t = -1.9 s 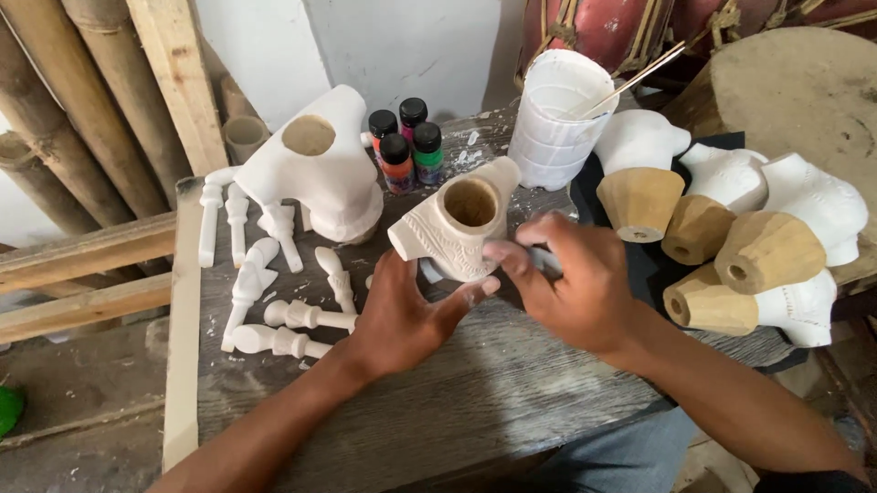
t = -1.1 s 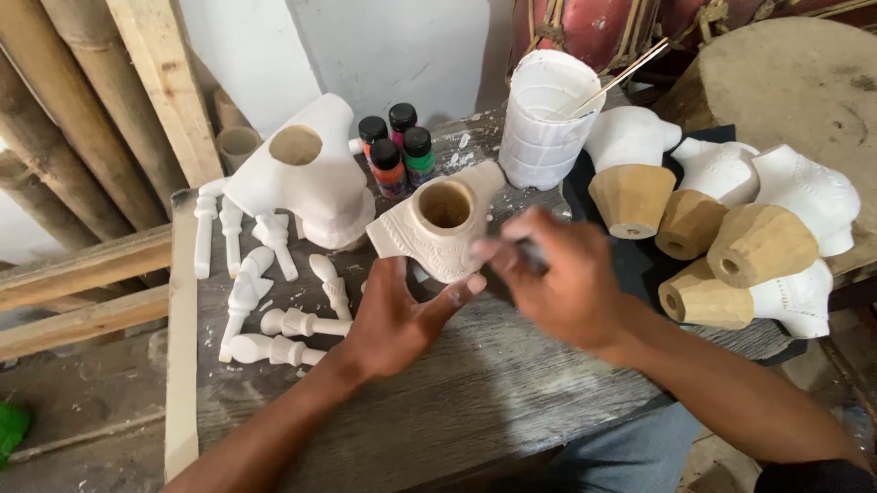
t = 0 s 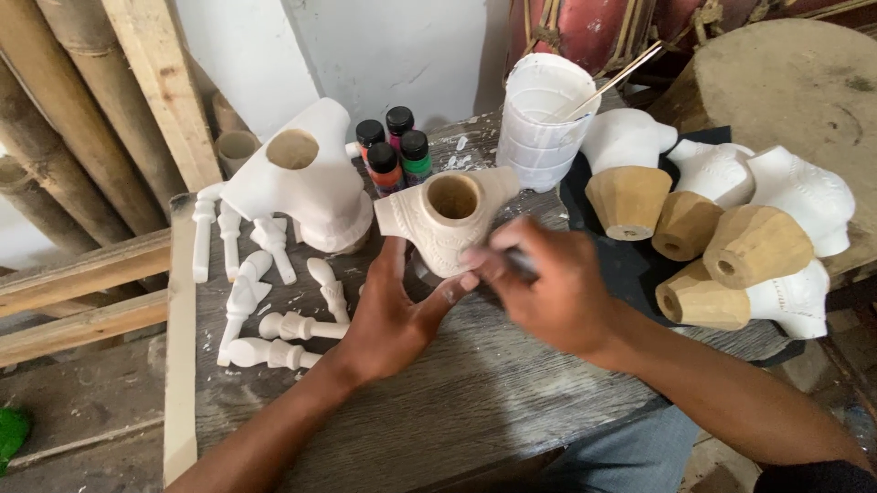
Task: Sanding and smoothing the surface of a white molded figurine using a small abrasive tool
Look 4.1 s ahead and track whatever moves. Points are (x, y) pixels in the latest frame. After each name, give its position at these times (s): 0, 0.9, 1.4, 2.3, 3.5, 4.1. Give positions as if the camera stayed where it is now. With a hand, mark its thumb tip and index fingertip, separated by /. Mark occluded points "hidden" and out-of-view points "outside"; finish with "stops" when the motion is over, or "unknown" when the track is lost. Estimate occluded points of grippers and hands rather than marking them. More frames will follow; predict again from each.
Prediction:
small gray folded sandpaper: (513, 259) (523, 240) (512, 255) (492, 269) (512, 265) (505, 261)
left hand: (462, 282)/(422, 208) (460, 283)/(425, 214) (460, 284)/(420, 216) (458, 281)/(410, 218) (457, 279)/(401, 225) (466, 277)/(410, 242)
right hand: (472, 260)/(496, 266) (488, 239)/(508, 247) (472, 255)/(493, 258) (457, 268)/(475, 272) (471, 261)/(495, 263) (471, 263)/(495, 268)

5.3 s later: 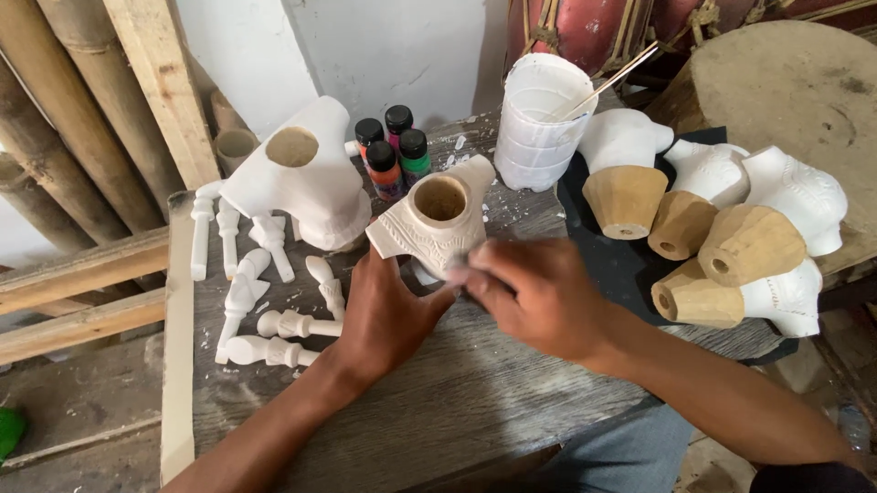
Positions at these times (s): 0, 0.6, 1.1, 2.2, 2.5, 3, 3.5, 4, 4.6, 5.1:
small gray folded sandpaper: (474, 268) (478, 264) (487, 263) (496, 276) (493, 276) (489, 258) (487, 257) (480, 265) (475, 266) (499, 244)
left hand: (459, 273)/(410, 239) (476, 281)/(433, 211) (450, 256)/(413, 209) (458, 276)/(420, 204) (457, 272)/(422, 201) (468, 273)/(428, 201) (474, 275)/(419, 198) (470, 272)/(425, 202) (469, 277)/(421, 195) (472, 280)/(415, 189)
right hand: (446, 271)/(466, 277) (465, 254)/(482, 267) (461, 259)/(485, 273) (468, 274)/(497, 289) (473, 274)/(490, 286) (483, 251)/(508, 283) (484, 249)/(521, 287) (477, 257)/(514, 294) (477, 257)/(512, 296) (502, 243)/(502, 274)

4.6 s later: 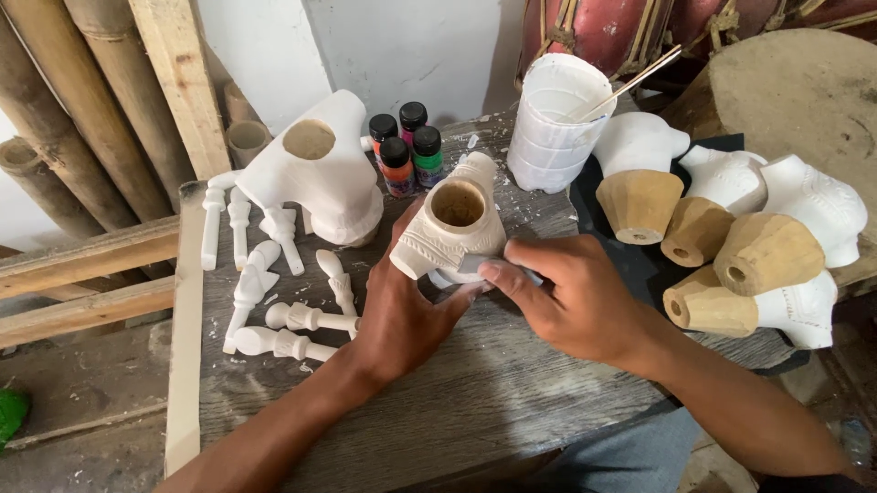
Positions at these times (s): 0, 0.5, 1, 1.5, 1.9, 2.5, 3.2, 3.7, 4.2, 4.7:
small gray folded sandpaper: (489, 266) (514, 244) (524, 240) (525, 249) (530, 231) (531, 235) (533, 232) (511, 257) (500, 280) (499, 276)
right hand: (492, 257)/(525, 298) (518, 243)/(516, 274) (530, 244)/(515, 253) (507, 240)/(524, 277) (517, 222)/(522, 262) (515, 227)/(527, 266) (552, 215)/(534, 221) (506, 263)/(522, 262) (491, 299)/(516, 286) (488, 273)/(509, 275)

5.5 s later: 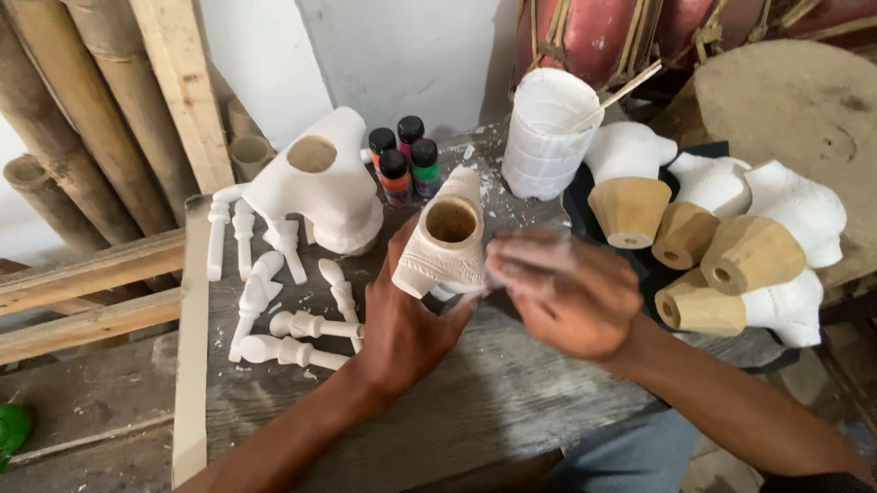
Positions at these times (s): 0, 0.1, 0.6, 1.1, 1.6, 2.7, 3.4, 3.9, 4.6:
small gray folded sandpaper: (493, 275) (492, 278) (496, 257) (489, 275) (475, 295) (502, 258) (506, 223) (519, 214) (515, 218)
right hand: (486, 272)/(499, 266) (489, 278)/(497, 268) (504, 253)/(497, 250) (493, 271)/(499, 260) (471, 303)/(476, 295) (510, 253)/(507, 250) (505, 230)/(509, 222) (511, 226)/(519, 233) (507, 230)/(514, 242)

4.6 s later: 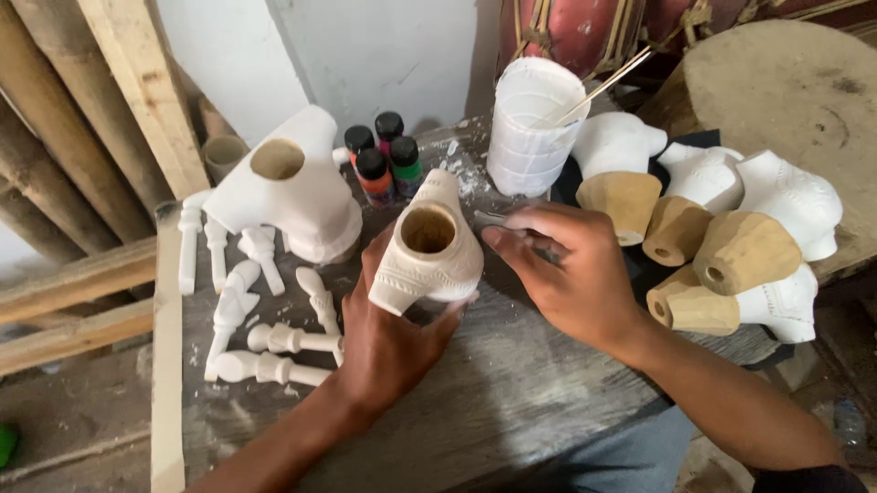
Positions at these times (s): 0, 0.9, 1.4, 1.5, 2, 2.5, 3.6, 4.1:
left hand: (466, 301)/(402, 223) (476, 295)/(408, 226) (469, 298)/(413, 242) (477, 296)/(412, 247) (476, 287)/(410, 248) (475, 281)/(404, 246) (459, 279)/(400, 247) (451, 278)/(401, 253)
right hand: (487, 234)/(496, 246) (483, 238)/(497, 246) (482, 234)/(493, 243) (479, 234)/(491, 244) (484, 230)/(486, 231) (484, 238)/(504, 255) (479, 236)/(491, 248) (482, 230)/(488, 239)

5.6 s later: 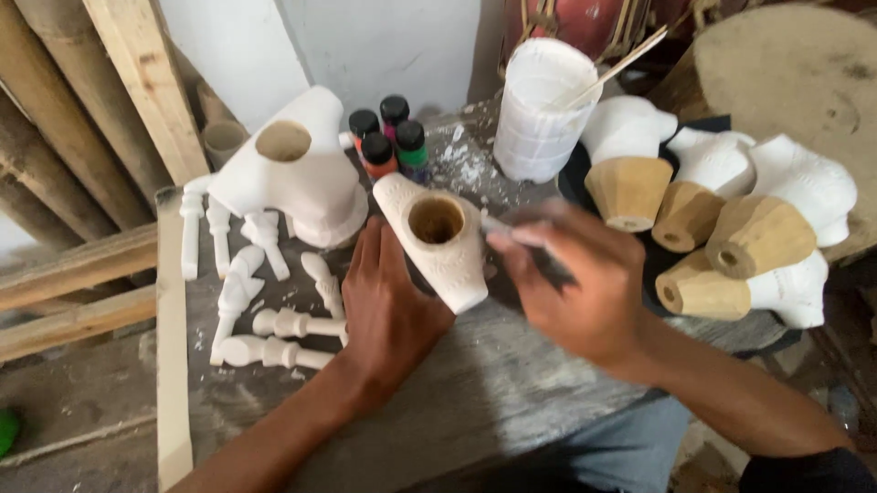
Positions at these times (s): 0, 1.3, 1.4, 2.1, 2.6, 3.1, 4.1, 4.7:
small gray folded sandpaper: (499, 226) (496, 211) (504, 215) (515, 213) (492, 224) (489, 234) (493, 233) (505, 203)
left hand: (467, 265)/(408, 237) (450, 260)/(409, 241) (463, 266)/(411, 238) (467, 259)/(412, 240) (454, 260)/(409, 231) (450, 263)/(410, 250) (429, 279)/(407, 253) (466, 284)/(414, 216)
right hand: (499, 240)/(504, 245) (498, 217)/(514, 237) (502, 230)/(501, 225) (487, 211)/(493, 238) (492, 240)/(493, 242) (494, 253)/(497, 257) (506, 247)/(498, 254) (501, 207)/(497, 212)

